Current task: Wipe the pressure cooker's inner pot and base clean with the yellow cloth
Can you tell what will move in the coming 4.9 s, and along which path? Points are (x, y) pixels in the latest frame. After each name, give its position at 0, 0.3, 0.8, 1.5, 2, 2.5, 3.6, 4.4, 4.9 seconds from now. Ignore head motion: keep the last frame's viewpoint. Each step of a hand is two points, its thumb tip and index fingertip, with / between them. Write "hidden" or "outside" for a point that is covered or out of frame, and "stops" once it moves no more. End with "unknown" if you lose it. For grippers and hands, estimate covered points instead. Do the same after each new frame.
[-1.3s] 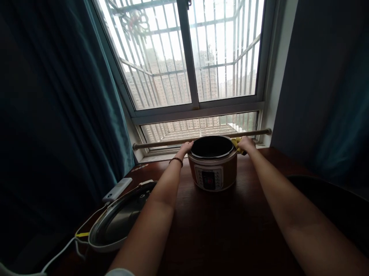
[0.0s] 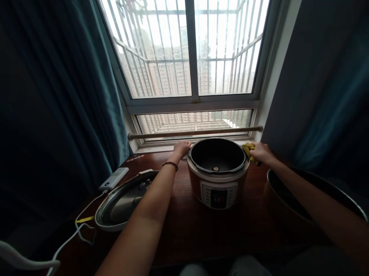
pressure cooker base: (218, 172) (220, 179) (218, 183) stops
yellow cloth: (250, 152) (255, 159) (252, 157) (250, 156) (250, 156) (250, 157) hidden (229, 186) (229, 156)
left hand: (191, 143)/(190, 148) (193, 144)/(192, 151) (184, 154)/(183, 159) (183, 153)/(182, 159) (182, 153)/(182, 158) (183, 153)/(182, 158) (210, 181)/(211, 169) (220, 190)/(211, 173) (211, 188)/(215, 180)
right hand: (251, 153)/(248, 149) (257, 160)/(255, 156) (252, 157)/(248, 149) stops

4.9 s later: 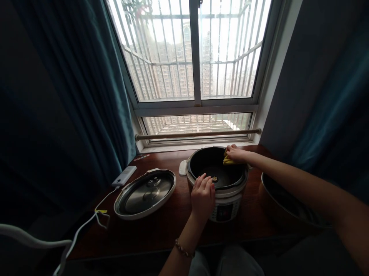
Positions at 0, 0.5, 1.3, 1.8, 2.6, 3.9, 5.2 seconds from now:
yellow cloth: (228, 158) (215, 151) (232, 162) (229, 177) (199, 182) (208, 148) hidden
left hand: (212, 186)/(215, 180) (212, 186)/(215, 180) (213, 186)/(215, 179) (214, 188)/(215, 175) (223, 191)/(222, 188) (210, 154)/(216, 150) (216, 171)/(215, 168)
right hand: (227, 160)/(228, 158) (213, 147)/(214, 151) (233, 157)/(234, 160) (231, 175)/(231, 181) (230, 173)/(230, 178) (232, 178)/(234, 187) (231, 178)/(235, 187)

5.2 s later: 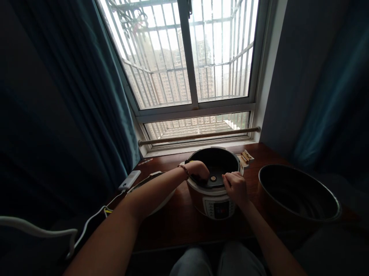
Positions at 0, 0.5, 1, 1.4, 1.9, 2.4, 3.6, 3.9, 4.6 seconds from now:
yellow cloth: hidden hidden (206, 146) (196, 153) (205, 158) (201, 164) (196, 163) (202, 168) (218, 182)

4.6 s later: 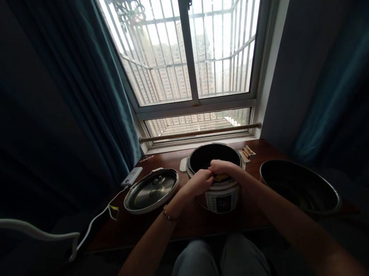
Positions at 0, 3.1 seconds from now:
yellow cloth: (220, 177) (230, 184)
left hand: (213, 178)/(215, 183) (219, 200)/(217, 187)

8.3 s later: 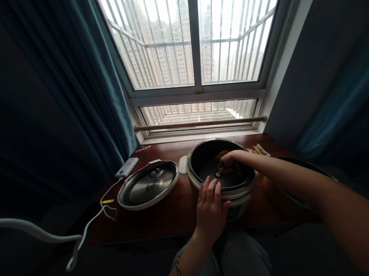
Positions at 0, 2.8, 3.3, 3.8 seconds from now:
yellow cloth: (225, 161) (208, 163) (205, 151) (207, 175)
left hand: (229, 201)/(221, 184) (216, 162)/(215, 158) (209, 159)/(208, 153) (206, 177)/(204, 175)
right hand: (227, 170)/(223, 170) (242, 187)/(238, 187) (242, 188)/(237, 188) (241, 185)/(237, 188)

